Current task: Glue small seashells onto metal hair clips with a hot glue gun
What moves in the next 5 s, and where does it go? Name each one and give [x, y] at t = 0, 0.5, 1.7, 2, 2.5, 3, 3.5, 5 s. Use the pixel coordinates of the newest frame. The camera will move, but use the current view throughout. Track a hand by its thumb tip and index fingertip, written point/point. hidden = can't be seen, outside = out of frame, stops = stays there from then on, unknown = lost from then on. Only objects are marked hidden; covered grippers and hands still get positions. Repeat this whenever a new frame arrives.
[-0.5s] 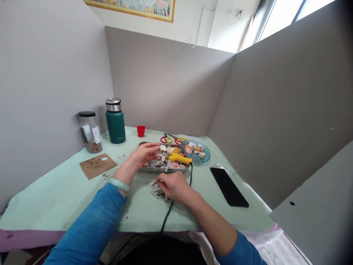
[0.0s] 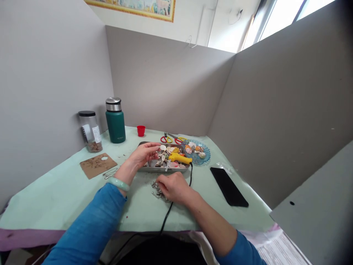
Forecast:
metal hair clip: hidden hidden hidden hidden [156, 183] [167, 145] [167, 149] [165, 153]
left hand: [160, 148]/[160, 145] [160, 148]/[160, 145] [160, 150]/[161, 146] [160, 150]/[161, 145] [160, 149]/[161, 146] [162, 149]/[162, 146] [164, 152]/[163, 147] [164, 156]/[164, 151]
right hand: [160, 184]/[158, 183] [157, 187]/[156, 186] [159, 181]/[157, 180] [159, 180]/[157, 180] [158, 183]/[159, 184] [170, 146]/[168, 148] [169, 148]/[169, 148] [167, 154]/[165, 153]

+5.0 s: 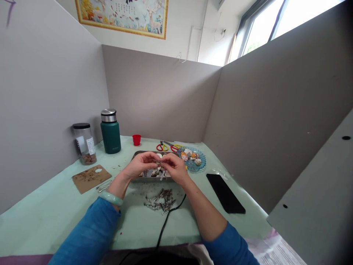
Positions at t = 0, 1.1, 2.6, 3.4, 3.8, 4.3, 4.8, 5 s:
left hand: [159, 166]/[159, 160] [160, 165]/[160, 160] [162, 163]/[160, 159] [161, 160]/[162, 160] [161, 160]/[160, 161] [162, 159]/[160, 158] stops
right hand: [162, 164]/[160, 162] [165, 163]/[162, 164] [164, 162]/[163, 162] [162, 162]/[163, 162] [162, 162]/[162, 162] [166, 162]/[164, 161] [165, 161]/[165, 159] [166, 160]/[166, 157]

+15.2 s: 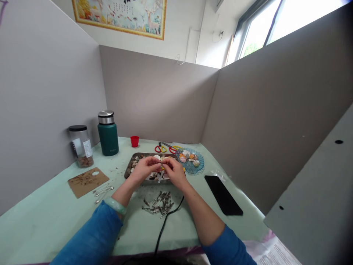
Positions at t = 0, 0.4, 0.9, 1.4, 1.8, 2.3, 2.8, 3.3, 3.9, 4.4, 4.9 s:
left hand: [164, 164]/[160, 163] [164, 167]/[161, 164] [164, 167]/[161, 164] [163, 167]/[160, 164] [163, 167]/[160, 162] [160, 166]/[162, 164] [159, 165]/[162, 163] [160, 158]/[158, 157] stops
right hand: [164, 164]/[161, 164] [164, 164]/[161, 164] [164, 164]/[161, 164] [164, 164]/[161, 166] [165, 164]/[161, 165] [164, 164]/[162, 165] [164, 164]/[161, 163] [160, 157]/[157, 157] stops

